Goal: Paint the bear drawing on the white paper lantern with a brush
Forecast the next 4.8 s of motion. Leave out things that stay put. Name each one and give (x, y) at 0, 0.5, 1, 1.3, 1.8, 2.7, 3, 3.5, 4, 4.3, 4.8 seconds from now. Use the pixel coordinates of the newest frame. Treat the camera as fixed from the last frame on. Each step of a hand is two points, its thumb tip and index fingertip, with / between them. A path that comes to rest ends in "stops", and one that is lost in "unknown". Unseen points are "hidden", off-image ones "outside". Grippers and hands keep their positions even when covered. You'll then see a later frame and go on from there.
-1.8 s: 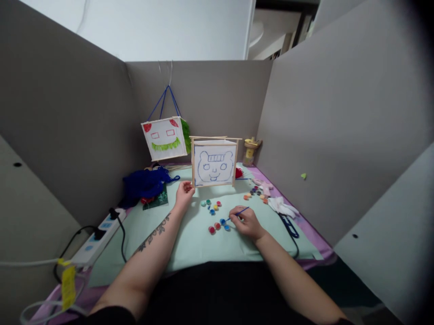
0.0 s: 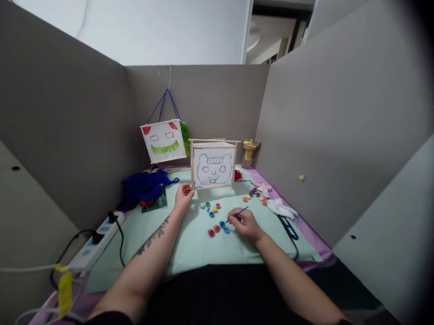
thin blue paintbrush: (237, 215) (258, 182) (244, 187) (243, 186) (242, 187) (244, 188) (244, 189) (244, 188) (248, 186) (253, 185) (253, 187)
right hand: (233, 217)/(231, 221) (251, 179)/(246, 179) (239, 186)/(235, 186) (237, 186)/(234, 185) (238, 186)/(234, 185) (240, 186)/(236, 184) (240, 187)/(236, 186) (239, 187)/(235, 186) (241, 185)/(237, 184) (246, 183)/(242, 184) (245, 186)/(241, 188)

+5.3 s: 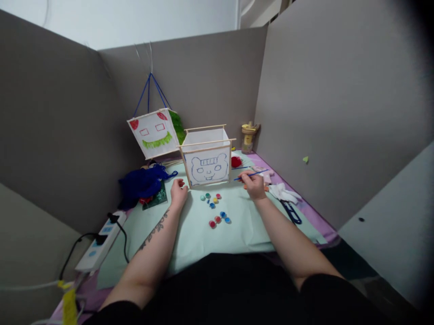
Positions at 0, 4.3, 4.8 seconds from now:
thin blue paintbrush: (251, 175) (236, 201) (240, 199)
right hand: (243, 174)/(239, 176) (234, 199)/(232, 207) (234, 199)/(232, 205)

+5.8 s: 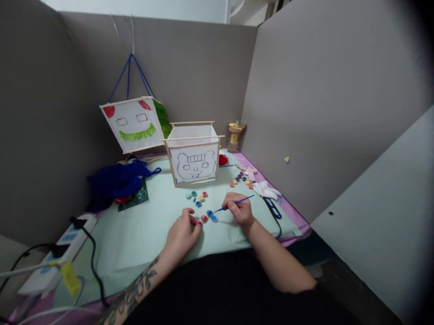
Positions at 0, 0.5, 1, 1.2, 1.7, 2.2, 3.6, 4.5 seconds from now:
thin blue paintbrush: (234, 203) (225, 210) (215, 209) (214, 209) (213, 208) (213, 208) (223, 207) (220, 207)
strip of red and blue paint pots: (207, 218) (196, 210) stops
left hand: (199, 223)/(194, 213) (190, 213)/(181, 209) stops
right hand: (229, 202)/(224, 210) (218, 210)/(215, 212) (209, 209)/(205, 211) (208, 209)/(205, 210) (208, 209)/(205, 211) (208, 208)/(204, 211) (217, 206)/(213, 210) (216, 206)/(211, 210)

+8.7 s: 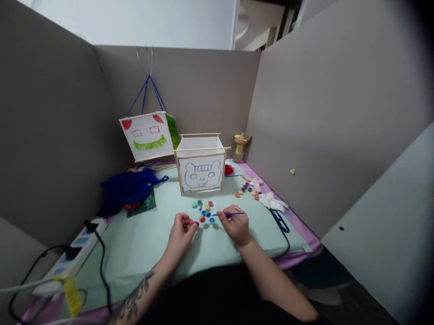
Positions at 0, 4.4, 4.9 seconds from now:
thin blue paintbrush: (227, 214) (240, 207) (240, 208)
right hand: (220, 213)/(222, 219) (240, 203)/(237, 209) (240, 203)/(236, 209)

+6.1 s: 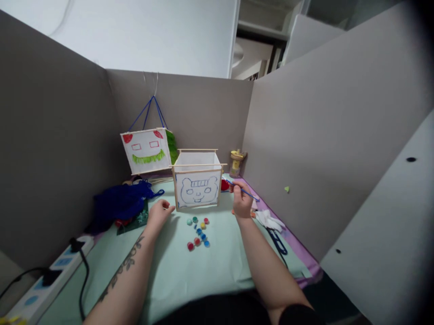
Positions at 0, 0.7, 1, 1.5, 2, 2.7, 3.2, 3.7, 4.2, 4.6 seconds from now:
thin blue paintbrush: (242, 190) (235, 186) (235, 185) (237, 185) (236, 189) (233, 193) stops
left hand: (173, 207)/(170, 207) (177, 213)/(176, 210) stops
right hand: (236, 187)/(232, 183) (230, 185)/(227, 180) (229, 184)/(226, 179) (232, 183)/(230, 179) (233, 187)/(229, 182) (229, 188)/(224, 183) stops

